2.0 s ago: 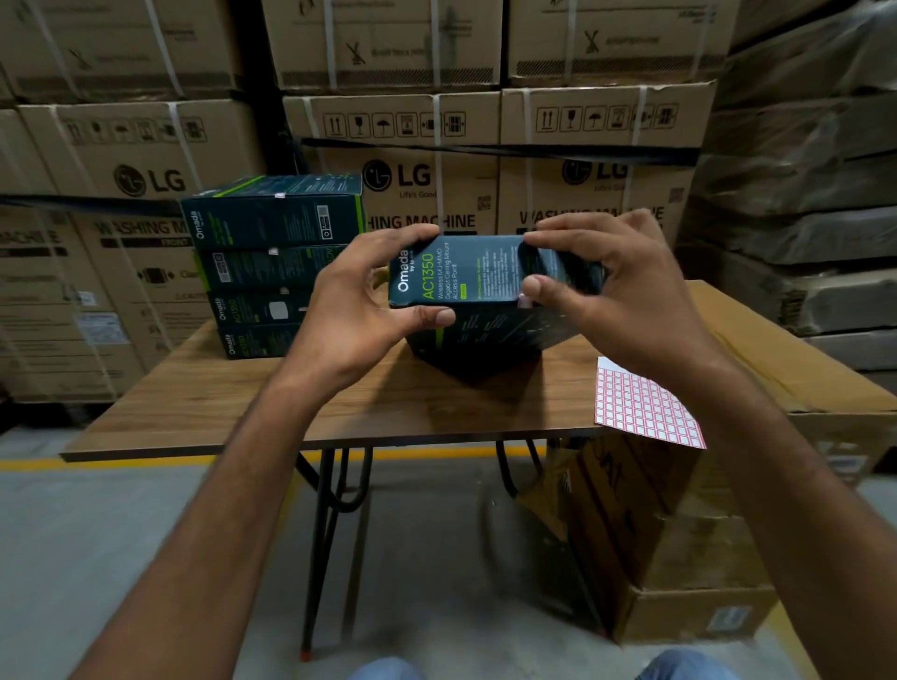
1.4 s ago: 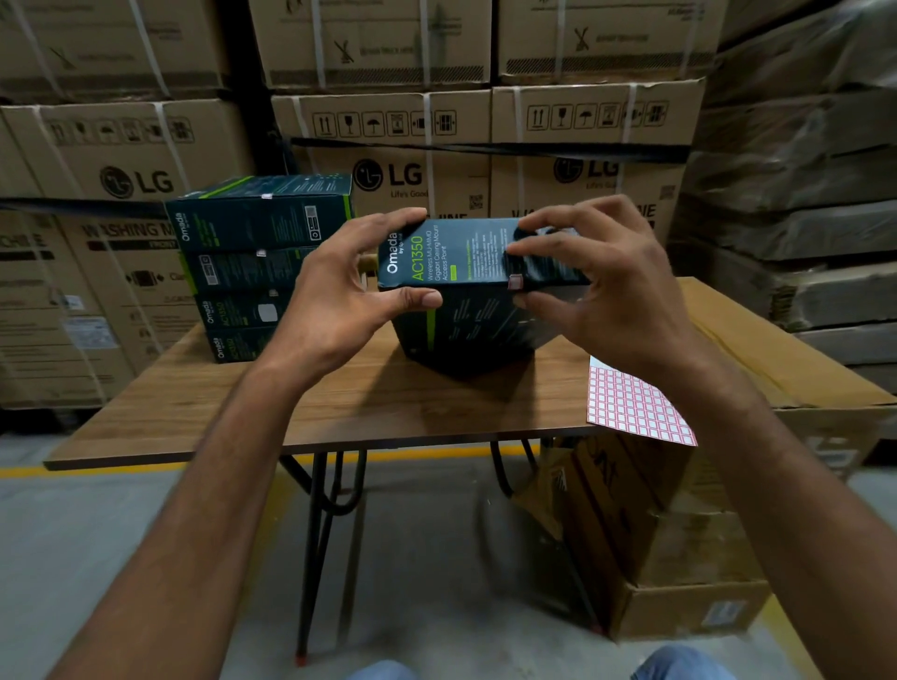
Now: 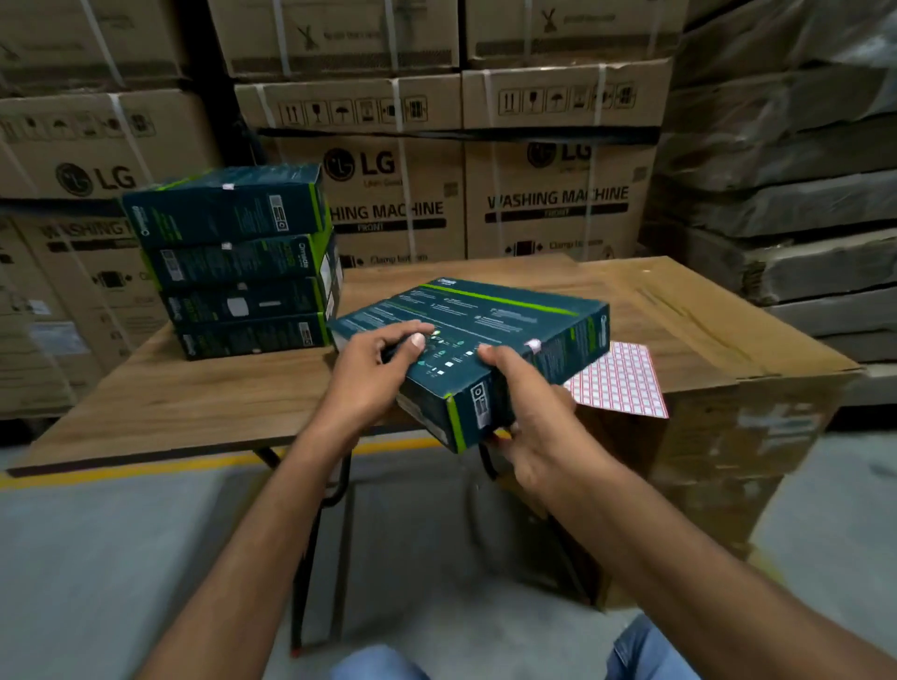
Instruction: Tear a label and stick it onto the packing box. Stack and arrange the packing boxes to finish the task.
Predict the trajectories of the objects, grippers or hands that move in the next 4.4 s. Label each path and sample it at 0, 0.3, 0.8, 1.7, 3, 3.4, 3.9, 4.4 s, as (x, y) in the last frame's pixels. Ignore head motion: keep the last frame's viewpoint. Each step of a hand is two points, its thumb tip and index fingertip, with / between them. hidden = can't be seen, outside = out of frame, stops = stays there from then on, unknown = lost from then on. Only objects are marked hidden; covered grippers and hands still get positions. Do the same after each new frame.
teal Omada AC1350 access point box: (469, 351) (443, 379) (435, 380) (436, 379) (443, 183) (435, 194) (460, 200) (472, 212)
left hand: (419, 338)/(434, 325) (392, 376)/(406, 368) (421, 402)/(426, 387) (416, 402)/(387, 369) (394, 196)/(392, 214) (397, 212)/(394, 222) (420, 216)/(414, 218) (442, 216)/(423, 229)
right hand: (474, 351)/(501, 363) (449, 423)/(455, 454) (498, 415)/(488, 399) (498, 364)/(510, 336) (485, 169)/(477, 181) (474, 187)/(470, 184) (499, 194)/(492, 196) (515, 208)/(509, 213)

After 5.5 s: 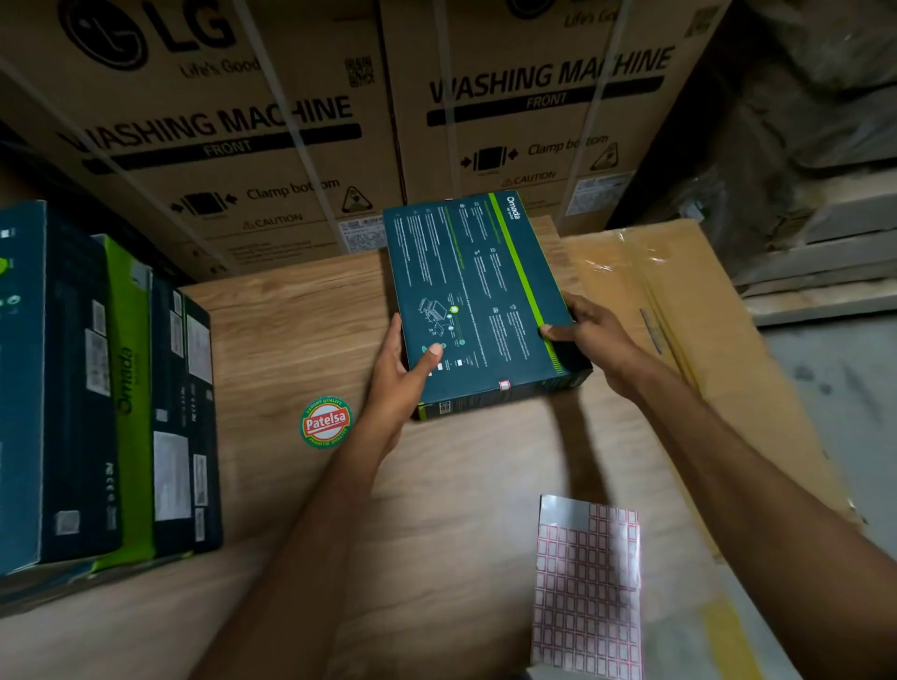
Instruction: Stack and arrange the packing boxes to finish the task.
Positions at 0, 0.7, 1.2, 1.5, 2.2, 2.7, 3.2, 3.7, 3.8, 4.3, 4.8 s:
teal Omada AC1350 access point box: (476, 301) (500, 296) (516, 271) (510, 253) (435, 304) (514, 302) (521, 291) (521, 290) (522, 291) (522, 291) (521, 302)
left hand: (436, 355)/(412, 315) (455, 350)/(431, 308) (457, 336)/(439, 294) (448, 223)/(445, 213) (371, 282)/(362, 275) (437, 302)/(434, 284) (455, 304)/(450, 277) (488, 339)/(458, 305) (488, 340)/(457, 305) (475, 346)/(459, 308) (379, 322)/(378, 276)
right hand: (544, 336)/(542, 302) (564, 333)/(564, 296) (584, 296)/(599, 251) (544, 283)/(553, 234) (496, 303)/(513, 281) (566, 284)/(569, 269) (566, 300)/(578, 270) (542, 399)/(549, 332) (542, 395)/(549, 331) (563, 365)/(557, 334) (531, 347)/(516, 336)

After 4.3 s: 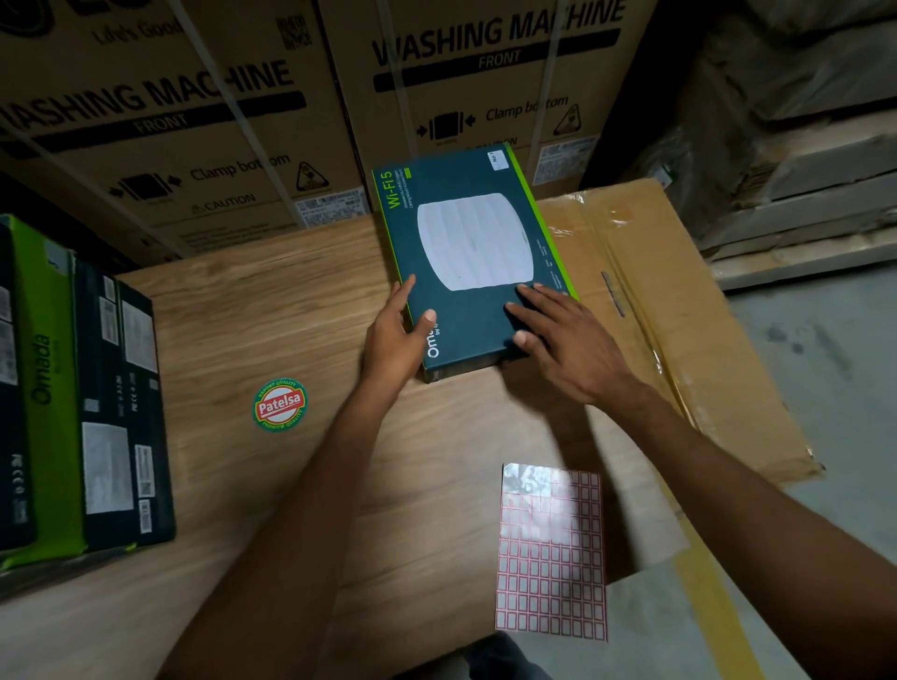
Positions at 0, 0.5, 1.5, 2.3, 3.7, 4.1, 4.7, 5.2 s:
teal Omada AC1350 access point box: (474, 257) (437, 289) stops
teal Omada PoE switch box: (11, 393) (11, 393) outside outside outside outside outside outside
left hand: (430, 316)/(411, 278) (292, 285)/(286, 234) outside outside outside unknown
right hand: (518, 329)/(513, 299) (467, 306)/(451, 295) outside outside outside unknown

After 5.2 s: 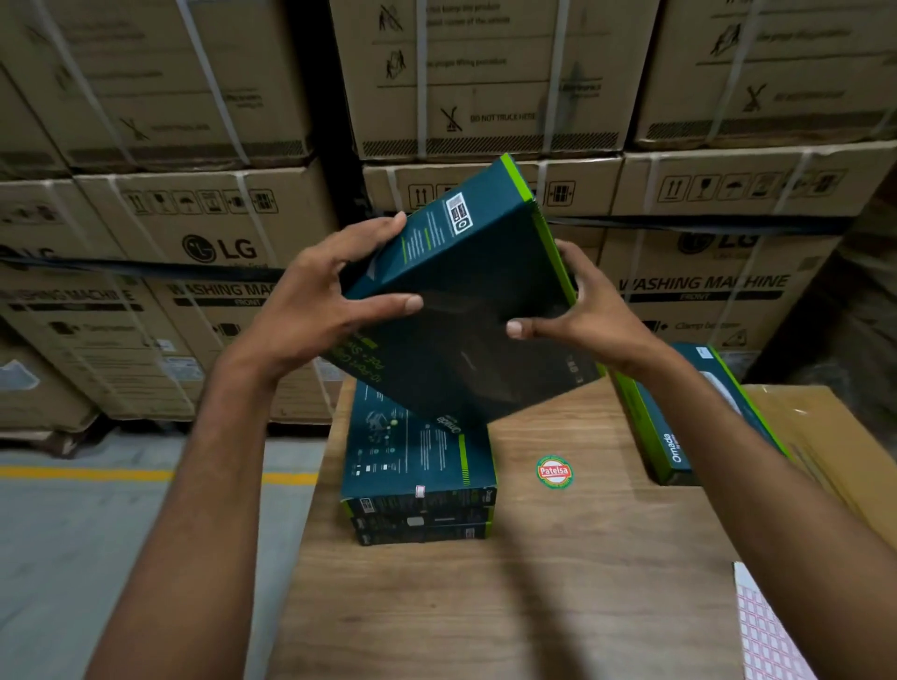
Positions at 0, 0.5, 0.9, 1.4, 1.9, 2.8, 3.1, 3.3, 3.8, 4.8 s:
teal Omada PoE switch box: (462, 301) (472, 294) (467, 334) (458, 321) (456, 325) (475, 339) (522, 316) (597, 314) (714, 351) (713, 391)
left hand: (409, 307)/(400, 221) (374, 292)/(335, 256) (373, 315)/(387, 326) (365, 316)/(375, 323) (362, 313)/(367, 328) (382, 312)/(382, 329) (443, 301)/(452, 311) (513, 287)/(516, 303) (656, 341)/(657, 347) (665, 411)/(647, 393)
right hand: (511, 328)/(529, 244) (537, 247)/(528, 265) (545, 290)/(526, 311) (583, 275)/(560, 267) (467, 356)/(494, 280) (511, 331)/(519, 293) (616, 273)/(608, 289) (711, 262)/(685, 292) (794, 372)/(785, 355) (789, 441)/(785, 408)

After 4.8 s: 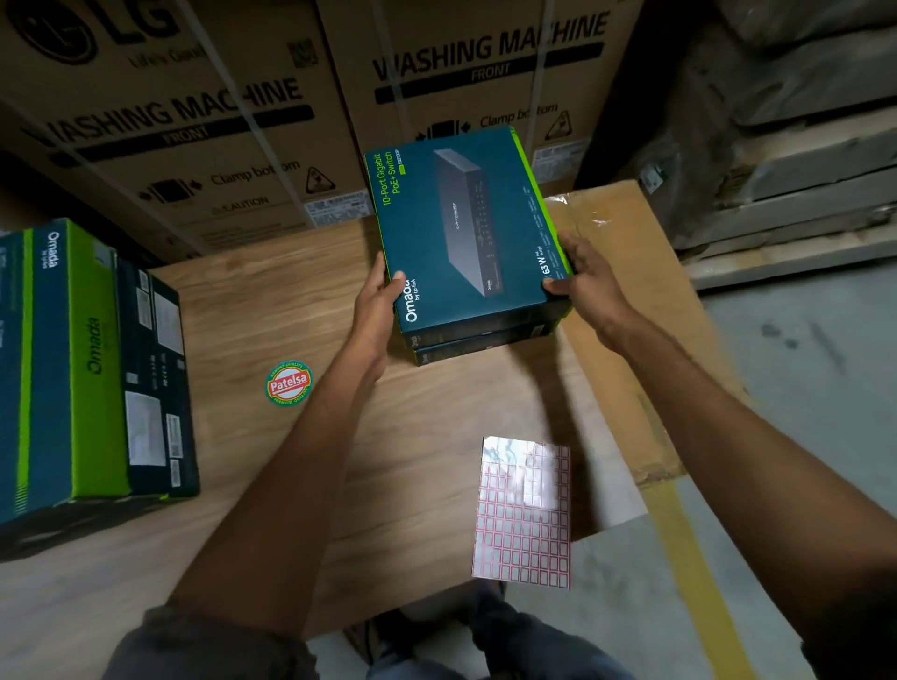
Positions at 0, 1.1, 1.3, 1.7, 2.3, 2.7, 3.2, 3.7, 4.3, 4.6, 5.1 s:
teal Omada AC1350 access point box: (49, 372) (49, 372) (13, 377) (8, 376) (15, 378) (32, 374) outside outside outside outside outside
left hand: (401, 281)/(387, 256) outside outside outside outside outside outside outside outside outside outside
right hand: (546, 290)/(549, 243) (48, 470)/(82, 420) outside/(37, 439) outside outside (43, 446)/(49, 454) outside outside outside outside outside

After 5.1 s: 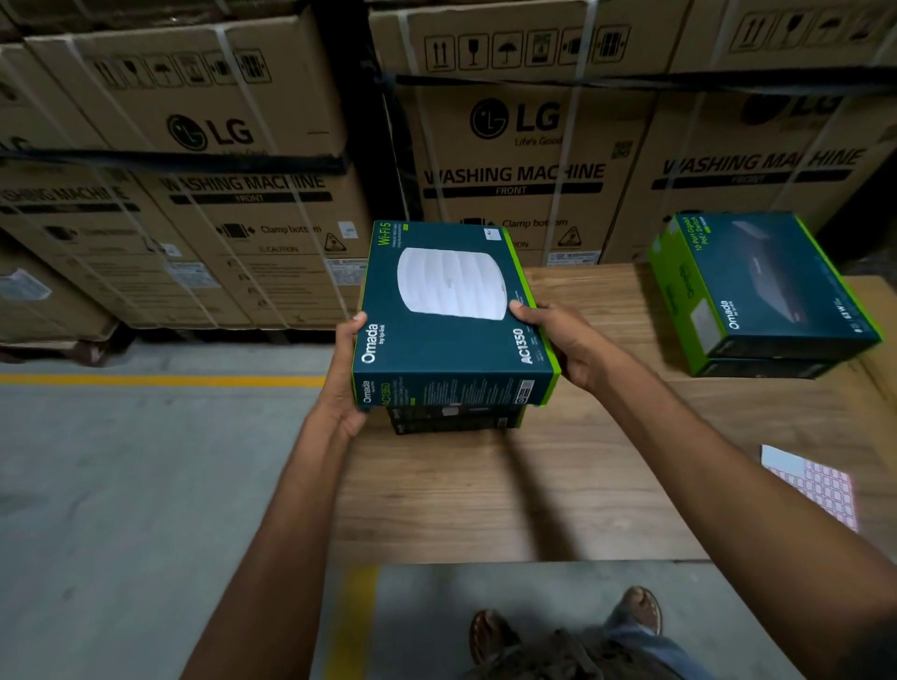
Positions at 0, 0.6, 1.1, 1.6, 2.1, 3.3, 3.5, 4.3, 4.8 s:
teal Omada AC1350 access point box: (448, 308) (437, 309) (436, 304) (451, 296) (596, 262) (783, 256) (782, 255) (796, 251) (799, 254)
left hand: (367, 314)/(399, 318) (373, 317)/(392, 322) (375, 306)/(395, 313) (392, 295)/(401, 301) (538, 262)/(530, 261) (749, 272)/(726, 248) (747, 272)/(722, 249) (740, 277)/(716, 262) (607, 327)/(602, 302)
right hand: (508, 310)/(507, 312) (464, 371)/(481, 320) (446, 368)/(469, 312) (519, 301)/(526, 285) (676, 279)/(670, 275) (869, 284)/(859, 269) (869, 283)/(862, 265) (891, 291)/outside (696, 344)/(696, 337)

